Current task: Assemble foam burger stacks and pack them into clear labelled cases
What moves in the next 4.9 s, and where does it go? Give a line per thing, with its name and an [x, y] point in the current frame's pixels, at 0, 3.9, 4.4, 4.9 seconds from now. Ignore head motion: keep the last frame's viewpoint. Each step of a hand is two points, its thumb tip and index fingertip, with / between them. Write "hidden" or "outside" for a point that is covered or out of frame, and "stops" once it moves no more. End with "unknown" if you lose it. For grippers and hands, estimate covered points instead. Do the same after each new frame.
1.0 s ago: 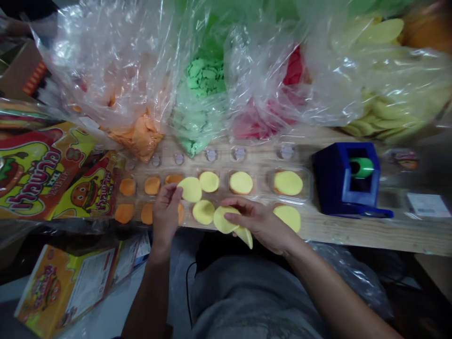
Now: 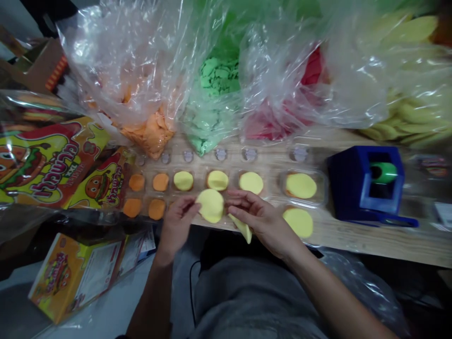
yellow foam disc: [242, 227] hidden hidden [157, 181]

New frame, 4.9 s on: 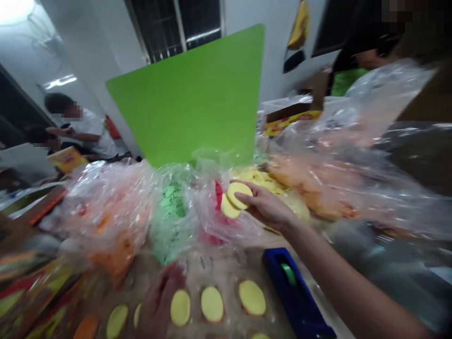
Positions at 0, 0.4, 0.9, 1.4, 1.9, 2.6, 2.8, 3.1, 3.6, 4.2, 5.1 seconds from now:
yellow foam disc: [239, 195] [159, 298] outside outside outside stops
yellow foam disc: hidden [165, 298] outside outside outside outside stops
yellow foam disc: hidden [172, 290] [175, 338] outside outside outside outside outside outside outside outside
right hand: [232, 191]/[230, 185] [178, 289]/[182, 273] outside/[182, 311] outside/[147, 336] outside outside outside outside outside outside outside

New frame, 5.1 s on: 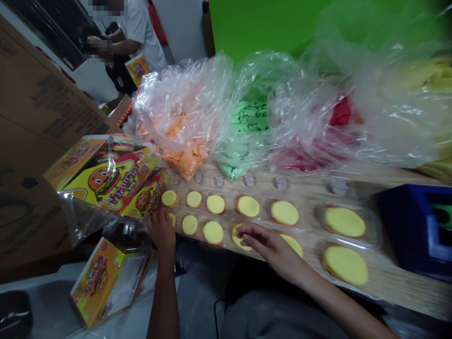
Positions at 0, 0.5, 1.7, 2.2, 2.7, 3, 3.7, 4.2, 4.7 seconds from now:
yellow foam disc: [169, 198] [169, 195] hidden hidden hidden hidden hidden [184, 194] [184, 194]
yellow foam disc: [171, 219] hidden hidden hidden hidden hidden hidden [218, 196] [218, 196]
clear bag of red foam slices: [318, 127] [318, 127] [318, 127] [340, 109] [320, 123] [327, 119] [347, 110] stops
red scalloped foam slice: hidden hidden hidden hidden hidden hidden [450, 110] [351, 215] [356, 218]
left hand: [167, 212]/[166, 208] [171, 199]/[171, 199] [183, 194]/[184, 188] [354, 98]/[345, 96] [296, 134]/[292, 113] [301, 122]/[301, 114] [338, 122]/[336, 122] [328, 135]/[325, 129] unknown
right hand: [241, 234]/[236, 234] [246, 235]/[241, 233] [348, 159]/[326, 160] [390, 85]/[391, 78] [369, 132]/[376, 103] [372, 121]/[377, 89] [444, 104]/[427, 118] [388, 231]/[351, 215] [406, 236]/[369, 226]

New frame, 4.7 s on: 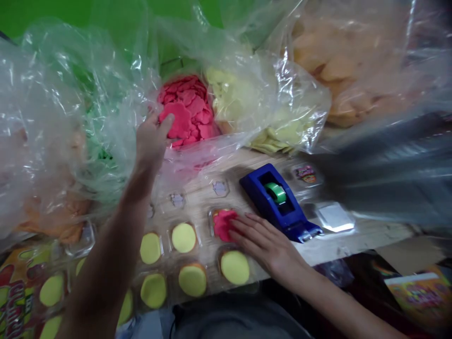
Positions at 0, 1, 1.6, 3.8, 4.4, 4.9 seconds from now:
clear bag of red foam slices: [189, 121] [179, 113] [184, 120] stops
red scalloped foam slice: hidden hidden hidden [144, 100] [197, 218] [194, 288]
right hand: [247, 241]/[232, 232] [204, 165]/[197, 147] [217, 172]/[210, 178] [259, 259]/[246, 243] [211, 222]/[206, 194] [208, 291]/[196, 287]

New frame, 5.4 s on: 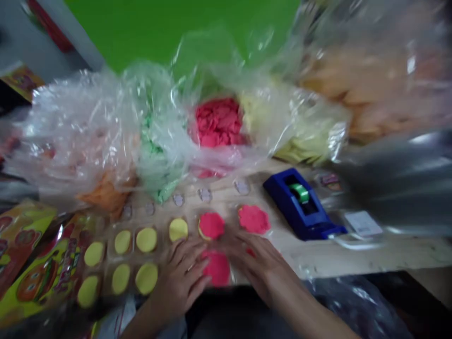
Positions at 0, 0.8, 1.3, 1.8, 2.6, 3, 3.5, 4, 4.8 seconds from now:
red scalloped foam slice: hidden hidden hidden hidden [231, 102] [194, 176] [176, 231] [181, 230] [177, 228]
red scalloped foam slice: hidden hidden hidden hidden [247, 102] [236, 206] [231, 231] [215, 241] [181, 270]
red scalloped foam slice: hidden hidden hidden [225, 106] [264, 108] [248, 189] [242, 225] [230, 233] [210, 249]
left hand: [206, 272]/[214, 258] [226, 114]/[227, 111] [220, 98]/[219, 105] [215, 96]/[222, 103] [225, 108]/[233, 112] [178, 166]/[187, 171] [172, 227]/[175, 220] [176, 228]/[178, 213] [173, 252]/[174, 253]
right hand: [243, 253]/[228, 248] [247, 114]/[240, 110] [227, 104]/[228, 108] [221, 104]/[221, 107] [262, 103]/[256, 94] [239, 186]/[234, 178] [238, 229]/[243, 213] [222, 236]/[226, 225] [212, 241]/[212, 234]

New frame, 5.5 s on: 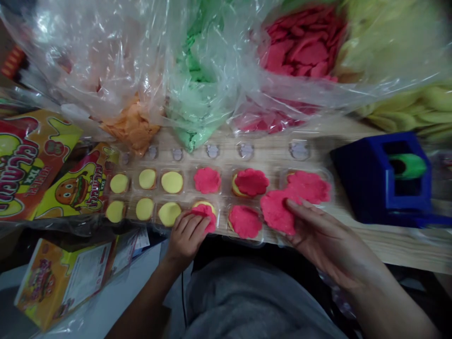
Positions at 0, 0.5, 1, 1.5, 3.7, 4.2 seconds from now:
red scalloped foam slice: [279, 212] [273, 211] [236, 222] [169, 181] hidden hidden
left hand: [206, 230]/[212, 221] [203, 216]/[204, 209] [216, 214]/[218, 207] [162, 177]/[161, 175] outside [288, 46]/[284, 39]
right hand: [287, 207]/[285, 200] [279, 205]/[274, 199] [247, 221]/[241, 211] [230, 217]/[228, 210] [404, 25]/[365, 47] [308, 27]/[306, 24]

